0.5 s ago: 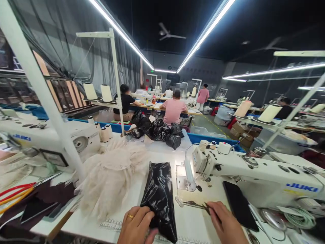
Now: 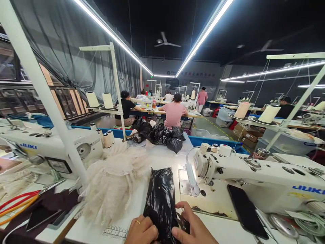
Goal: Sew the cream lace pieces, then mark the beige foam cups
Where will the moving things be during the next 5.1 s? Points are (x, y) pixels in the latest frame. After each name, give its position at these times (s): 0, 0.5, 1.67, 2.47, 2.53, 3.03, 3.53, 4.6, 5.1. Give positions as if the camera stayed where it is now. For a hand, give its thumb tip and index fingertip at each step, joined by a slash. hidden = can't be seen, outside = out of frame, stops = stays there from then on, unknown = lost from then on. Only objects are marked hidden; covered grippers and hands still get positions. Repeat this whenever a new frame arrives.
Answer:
black plastic bag: (161, 202) (164, 204) (153, 207) (154, 202) (154, 200) (161, 189) (167, 188) (166, 186) (167, 165)
metal thread snips: (183, 222) hidden (188, 229) hidden hidden hidden hidden (215, 209) (215, 209)
right hand: (173, 228)/(173, 210) (196, 221)/(192, 223) (176, 227)/(171, 212) (160, 228)/(151, 213) (162, 225)/(152, 210) (174, 207)/(166, 190) (174, 210)/(171, 214) unknown

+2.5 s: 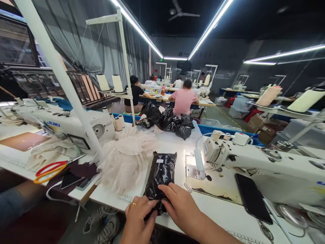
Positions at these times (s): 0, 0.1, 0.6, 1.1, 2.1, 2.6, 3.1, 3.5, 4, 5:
black plastic bag: (160, 180) (160, 178) (167, 169) (172, 169) (172, 168) (174, 149) (186, 165) (165, 171) (165, 173) (199, 112)
left hand: (154, 208)/(158, 205) (155, 205)/(159, 203) (170, 194)/(168, 194) (173, 193)/(172, 197) (175, 147)/(173, 149) (177, 103)/(173, 109) (204, 156)/(189, 160) (178, 201)/(177, 177) (162, 164)/(168, 163) (164, 190)/(168, 170)
right hand: (166, 200)/(157, 188) (167, 198)/(158, 186) (178, 185)/(172, 171) (178, 188)/(175, 190) unknown

